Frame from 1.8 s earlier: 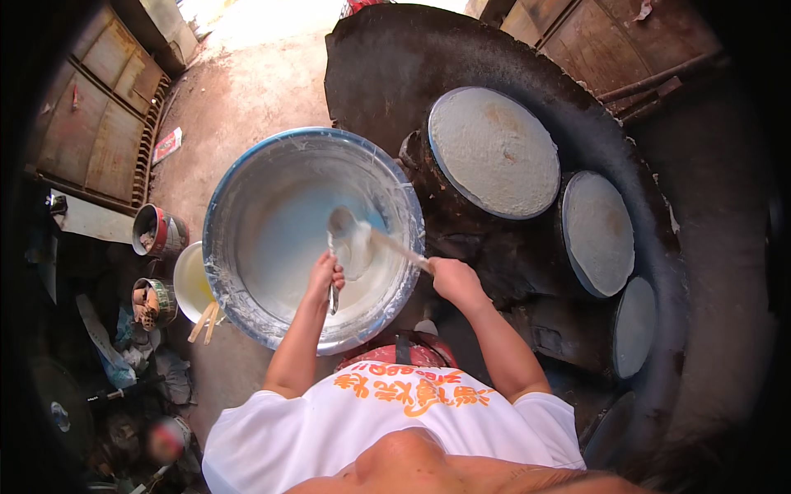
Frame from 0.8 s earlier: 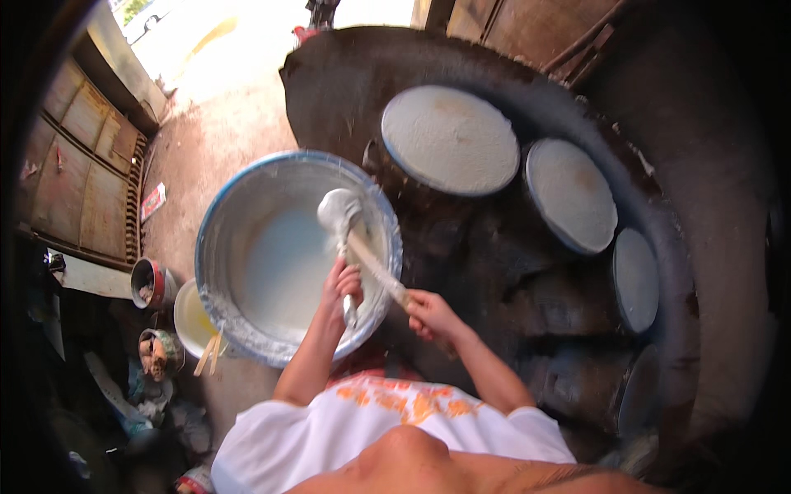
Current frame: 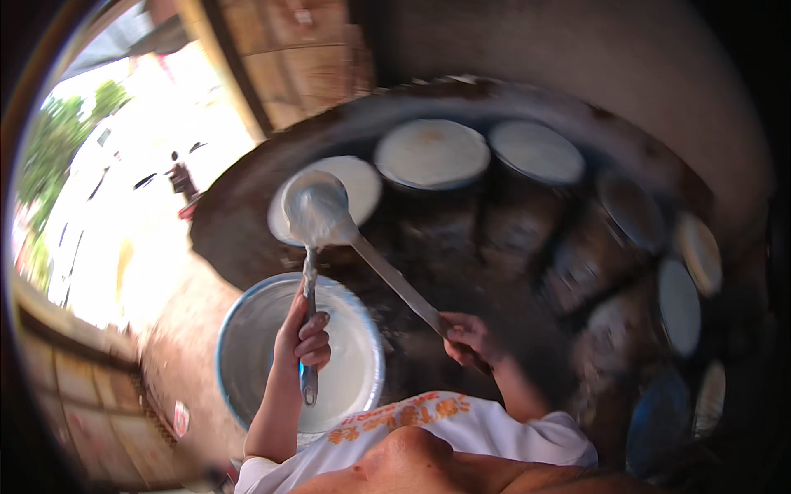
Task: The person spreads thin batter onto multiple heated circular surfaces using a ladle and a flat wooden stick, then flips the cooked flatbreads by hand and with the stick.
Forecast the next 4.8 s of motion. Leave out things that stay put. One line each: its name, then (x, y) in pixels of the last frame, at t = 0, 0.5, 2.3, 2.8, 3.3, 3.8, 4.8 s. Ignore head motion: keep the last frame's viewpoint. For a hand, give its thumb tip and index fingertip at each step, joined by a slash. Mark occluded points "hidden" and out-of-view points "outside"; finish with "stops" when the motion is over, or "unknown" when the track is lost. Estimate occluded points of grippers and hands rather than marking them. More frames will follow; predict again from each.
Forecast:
metal ladle: (310, 272) (693, 382) (685, 375) (682, 363) (651, 384) (644, 406) (699, 354)
flat wooden stick: (405, 291) (658, 393) (661, 428) (668, 417) (661, 428) (673, 414) (659, 384)
left hand: (300, 300)/(308, 277) (694, 375)/(680, 379) (678, 376)/(682, 375) (676, 373)/(680, 363) (637, 389)/(649, 383) (628, 402)/(641, 399) (686, 356)/(695, 350)
right hand: (446, 331)/(431, 318) (639, 412)/(640, 402) (634, 438)/(640, 436) (645, 441)/(649, 436) (642, 457)/(649, 449) (653, 451)/(661, 442) (639, 395)/(641, 397)

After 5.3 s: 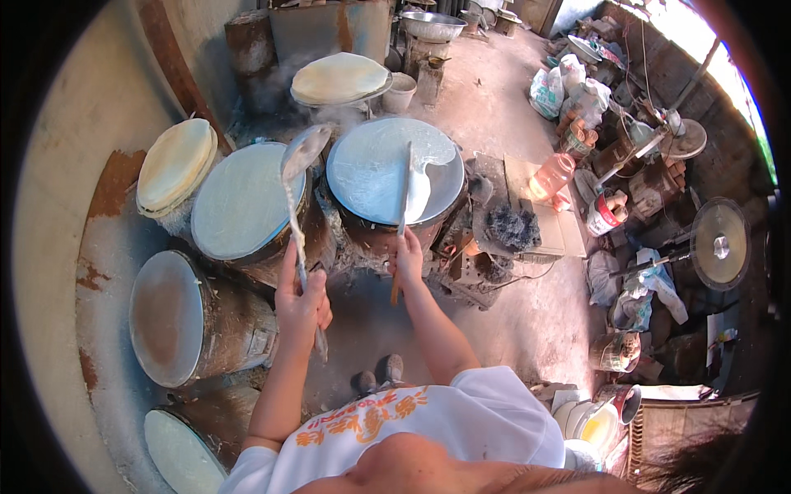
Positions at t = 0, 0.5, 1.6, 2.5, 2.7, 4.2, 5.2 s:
metal ladle: (297, 232) hidden (378, 151) (354, 203) (232, 251) (139, 323) (158, 395)
flat wooden stick: (403, 216) (424, 212) (461, 186) (409, 211) (385, 233) (164, 295) (158, 320)
right hand: (399, 231)/(399, 222) (434, 234)/(431, 225) (468, 209)/(464, 201) (428, 259)/(430, 246) (415, 280)/(413, 269) (205, 309)/(192, 301) (184, 291)/(175, 295)

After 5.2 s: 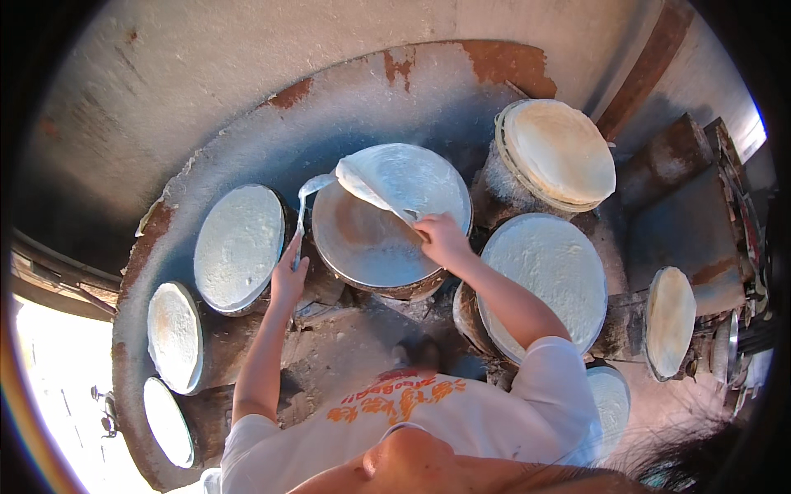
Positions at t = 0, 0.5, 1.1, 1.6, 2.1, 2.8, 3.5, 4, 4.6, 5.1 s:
metal ladle: (300, 222) (337, 261) (328, 293) (327, 271) (231, 276) (235, 283) (360, 245) (362, 241) (292, 323) outside
flat wooden stick: (389, 205) (401, 193) (393, 222) (409, 226) (318, 258) (397, 302) (471, 283) (431, 271) (372, 279) (227, 403)
left hand: (309, 257)/(302, 230) (334, 304)/(329, 277) (329, 333)/(323, 308) (330, 303)/(316, 280) (263, 307)/(247, 269) (260, 316)/(251, 277) (354, 236)/(338, 257) (367, 226)/(364, 228) (296, 310)/(292, 335) outside
right hand: (434, 238)/(425, 225) (447, 220)/(436, 208) (450, 224)/(435, 218) (465, 245)/(453, 235) (320, 275)/(324, 270) (396, 333)/(403, 319) (458, 320)/(463, 304) (447, 323)/(450, 310) (411, 311)/(415, 293) (279, 425)/(277, 418)

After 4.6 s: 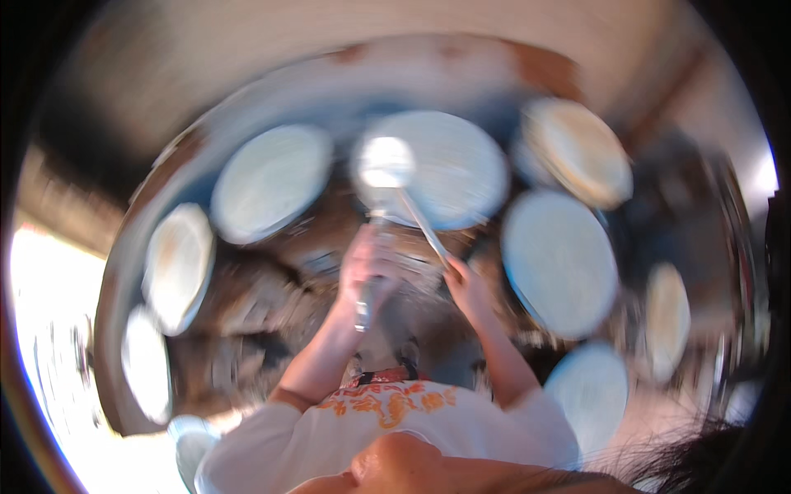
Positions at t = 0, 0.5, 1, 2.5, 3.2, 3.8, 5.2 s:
metal ladle: (376, 225) (180, 464) (189, 412) hidden hidden hidden (202, 429)
flat wooden stick: (426, 231) (227, 335) (169, 305) (210, 169) (285, 130) (710, 365) (299, 315)
round thin flatbread: (146, 364) (146, 364) (124, 355) (164, 228) (195, 188) (676, 302) hidden
round thin flatbread: (178, 268) (178, 268) (178, 268) hidden (212, 196) (663, 290) (585, 174)
left hand: (370, 223)/(361, 246) (189, 464)/(203, 473) (171, 393)/(160, 382) (194, 299)/(192, 295) (159, 175)/(159, 158) (729, 272)/(752, 264) (226, 426)/(213, 426)
right hand: (457, 268)/(463, 253) (281, 369)/(280, 362) (195, 333)/(196, 333) (230, 209)/(240, 206) (274, 194)/(282, 188) (658, 372)/(662, 384) (334, 375)/(349, 385)

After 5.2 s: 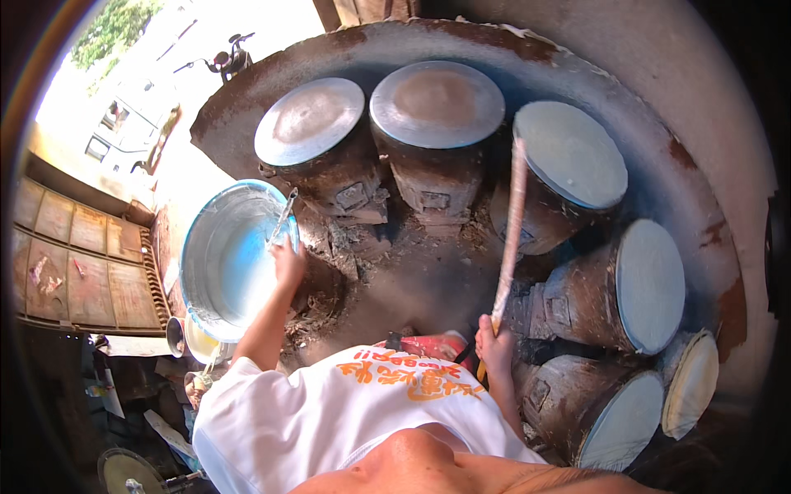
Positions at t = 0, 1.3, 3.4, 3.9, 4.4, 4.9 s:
metal ladle: (283, 220) (280, 249) (464, 106) (449, 85) (428, 70) (392, 84)
flat wooden stick: (510, 253) (290, 247) (488, 157) (482, 149) (493, 114) (465, 100)
left hand: (307, 240)/(294, 228) (285, 252)/(283, 250) (444, 121)/(454, 110) (431, 96)/(446, 85) (411, 89)/(422, 74) (390, 97)/(392, 86)
right hand: (480, 318)/(478, 336) (305, 260)/(304, 251) (468, 183)/(482, 173) (462, 177)/(475, 165) (474, 146)/(479, 139) (460, 132)/(462, 122)

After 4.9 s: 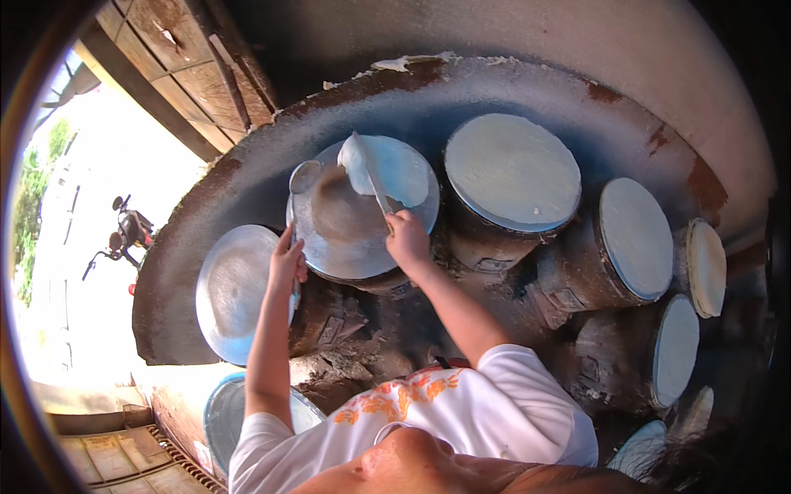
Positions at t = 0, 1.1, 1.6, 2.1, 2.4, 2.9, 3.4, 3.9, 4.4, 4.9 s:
metal ladle: (293, 222) (290, 270) (300, 264) (291, 271) (288, 239) outside (137, 489) (257, 313) (348, 218) (331, 214)
flat wooden stick: (377, 191) (352, 202) (348, 177) (359, 220) (377, 217) (345, 288) (353, 305) (380, 253) (445, 235) (431, 224)
left hand: (301, 241)/(293, 223) (320, 284)/(290, 275) (334, 278)/(300, 273) (303, 306)/(326, 319) (292, 279)/(320, 296) outside outside/(163, 490) (271, 355)/(257, 319) (345, 237)/(346, 218) (330, 210)/(328, 226)
right hand: (394, 232)/(389, 219) (402, 204)/(391, 206) (403, 185)/(388, 185) (411, 200)/(396, 204) (435, 207)/(421, 210) (350, 303)/(351, 297) (368, 323)/(366, 311) (416, 285)/(414, 274) (461, 265)/(460, 249) (455, 269)/(454, 258)

